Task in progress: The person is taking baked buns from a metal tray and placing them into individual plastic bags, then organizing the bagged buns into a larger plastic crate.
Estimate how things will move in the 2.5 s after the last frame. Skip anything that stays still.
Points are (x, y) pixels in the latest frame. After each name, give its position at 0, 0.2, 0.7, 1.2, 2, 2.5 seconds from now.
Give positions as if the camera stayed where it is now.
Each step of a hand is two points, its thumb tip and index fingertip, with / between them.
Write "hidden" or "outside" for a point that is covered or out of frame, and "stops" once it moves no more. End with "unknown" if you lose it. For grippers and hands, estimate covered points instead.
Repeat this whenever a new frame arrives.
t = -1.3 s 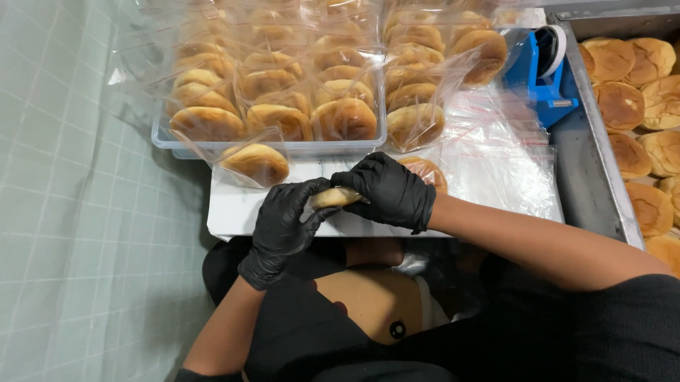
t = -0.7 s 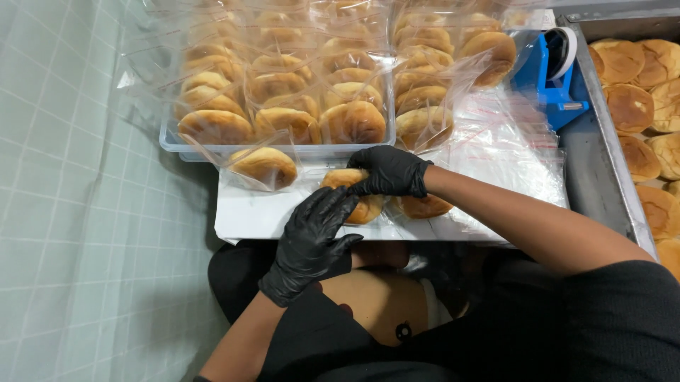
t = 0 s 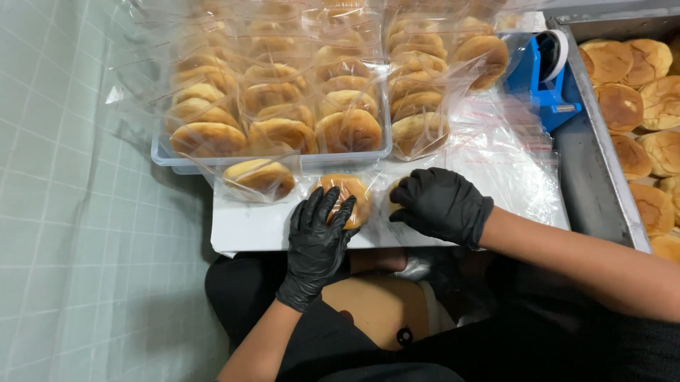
golden bun in a clear plastic bag: (342, 201) (342, 194) (359, 203) stops
browned bun in a clear plastic bag: (412, 198) (416, 196) (441, 195) stops
left hand: (356, 226)/(355, 200) (358, 219)/(355, 192) (340, 239)/(321, 180) (430, 273)/(445, 209) (484, 182)/(487, 141) (510, 205)/(527, 176)
right hand: (393, 218)/(397, 195) (403, 236)/(411, 202) (496, 220)/(482, 161) (624, 180)/(637, 91) (490, 176)/(501, 137) (505, 169)/(511, 139)

